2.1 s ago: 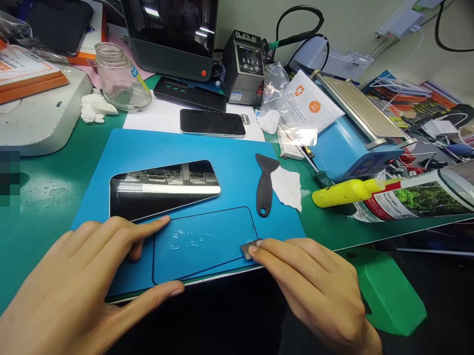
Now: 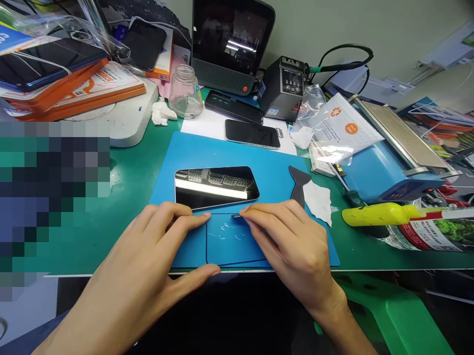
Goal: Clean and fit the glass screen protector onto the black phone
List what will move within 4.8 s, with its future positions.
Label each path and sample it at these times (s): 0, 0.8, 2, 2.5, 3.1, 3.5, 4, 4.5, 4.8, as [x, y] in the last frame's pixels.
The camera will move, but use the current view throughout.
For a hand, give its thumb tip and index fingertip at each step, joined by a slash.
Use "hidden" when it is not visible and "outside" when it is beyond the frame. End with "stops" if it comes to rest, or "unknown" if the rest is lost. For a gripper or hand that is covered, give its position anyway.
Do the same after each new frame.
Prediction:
small metal razor blade: [238, 215] [245, 253] [227, 246] [230, 230] [215, 242] [227, 256] [213, 222] [221, 275] [235, 216]
right hand: [254, 219]/[242, 213] [270, 261]/[250, 250] [249, 254]/[232, 242] [253, 236]/[236, 231] [236, 252]/[220, 241] [251, 261]/[229, 252] [232, 227]/[219, 221] [258, 266]/[235, 261] [255, 219]/[242, 215]

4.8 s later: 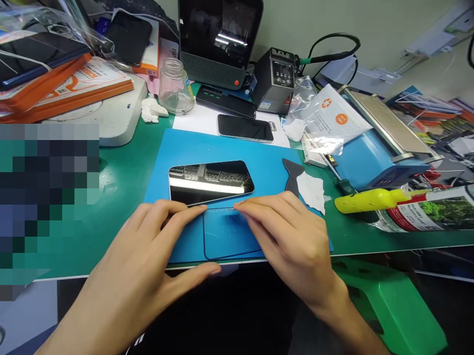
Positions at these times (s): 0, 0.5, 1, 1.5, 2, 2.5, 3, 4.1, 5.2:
small metal razor blade: [231, 209] [232, 228] [257, 217] [250, 228] [276, 218] [271, 231] [289, 217] [279, 211] [268, 215]
left hand: [219, 260]/[207, 208] [216, 255]/[206, 210] [217, 260]/[206, 210] [213, 259]/[207, 210] [214, 259]/[207, 209] [208, 257]/[204, 210] [208, 256]/[205, 210] [211, 255]/[209, 210] [204, 256]/[207, 210]
right hand: [251, 210]/[238, 207] [249, 232]/[235, 225] [276, 224]/[266, 218] [269, 232]/[254, 227] [293, 224]/[285, 217] [294, 235]/[274, 229] [308, 223]/[295, 220] [300, 213]/[285, 209] [285, 216]/[272, 212]

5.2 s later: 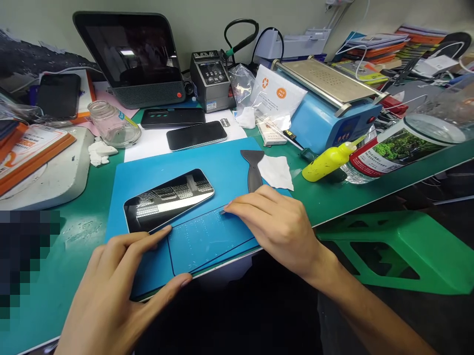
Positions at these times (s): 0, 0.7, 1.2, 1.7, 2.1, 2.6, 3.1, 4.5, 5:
black-rimmed glass screen protector: [210, 239] [207, 239] [205, 237] [200, 238] [199, 237] [198, 239] [197, 237] [191, 238] [188, 237]
small metal razor blade: [223, 212] [221, 219] [215, 229] [207, 224] [197, 229] [194, 230] [186, 241] [175, 257] [162, 236]
left hand: [179, 272]/[168, 227] [183, 270]/[169, 227] [184, 268]/[169, 227] [184, 267]/[167, 227] [184, 266]/[166, 228] [181, 266]/[168, 226] [176, 264]/[168, 226] [177, 272]/[160, 226] [177, 268]/[152, 233]
right hand: [239, 207]/[227, 207] [242, 218]/[228, 214] [232, 226]/[218, 226] [227, 221]/[212, 220] [214, 228]/[200, 228] [218, 227]/[199, 227] [204, 237]/[188, 236] [198, 250]/[173, 252] [177, 236]/[165, 232]

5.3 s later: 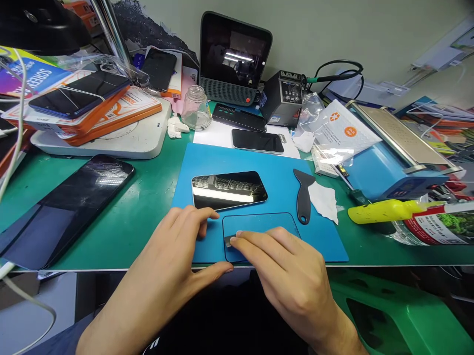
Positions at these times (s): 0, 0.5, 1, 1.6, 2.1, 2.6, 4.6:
black-rimmed glass screen protector: [261, 235] [254, 242] [254, 242] [280, 245] [275, 239] [276, 245] hidden
small metal razor blade: [229, 242] [228, 222] [234, 272] [339, 208] [336, 210] stops
left hand: [222, 256]/[217, 219] [217, 258]/[217, 226] [220, 259]/[214, 228] [274, 267]/[266, 217] [266, 258]/[289, 218] [267, 264]/[296, 217] unknown
right hand: [251, 248]/[233, 240] [246, 223]/[234, 219] [265, 279]/[246, 269] [363, 206]/[349, 196] [345, 205]/[338, 191] [351, 203]/[344, 189] [359, 208]/[348, 209]

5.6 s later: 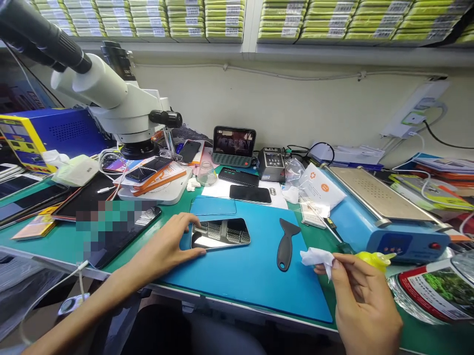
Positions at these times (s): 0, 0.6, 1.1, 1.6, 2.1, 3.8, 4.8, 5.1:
black phone with silver edge: [220, 234] [225, 251] stops
white cleaning wipe: [317, 259] [231, 287] [182, 272] [138, 258] [157, 258] [208, 258] [215, 253] [218, 252]
yellow squeeze bottle: [372, 262] [372, 262] [360, 263] [272, 262] [235, 267] [343, 259] stops
left hand: [201, 247]/[200, 228] [211, 275]/[229, 270] unknown

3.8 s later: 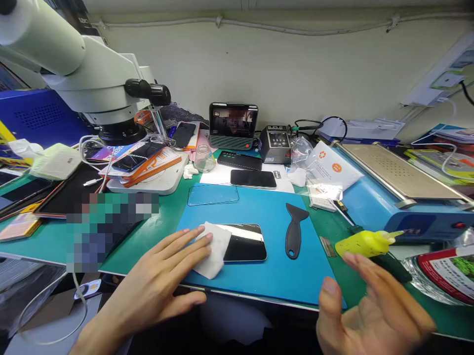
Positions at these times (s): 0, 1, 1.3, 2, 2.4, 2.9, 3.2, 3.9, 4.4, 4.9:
white cleaning wipe: [211, 249] [219, 243] [222, 242] [238, 255] [250, 255] [265, 258] [268, 242] [258, 261] [215, 263] [217, 240]
left hand: [207, 295]/[213, 250] [222, 276]/[220, 230] [234, 276]/[219, 229] [265, 294]/[237, 241] [285, 296]/[247, 240] [279, 285]/[264, 245] [267, 261]/[266, 230] [241, 281]/[258, 254] [189, 290]/[214, 259] [218, 263]/[215, 229]
right hand: [316, 272]/[345, 254] [301, 257]/[316, 238] [300, 258]/[312, 240] [301, 259]/[309, 243] [301, 258]/[309, 241] [304, 259]/[314, 240] [305, 259]/[315, 239] [303, 257]/[313, 239] [305, 261]/[314, 242] [305, 262]/[314, 242]

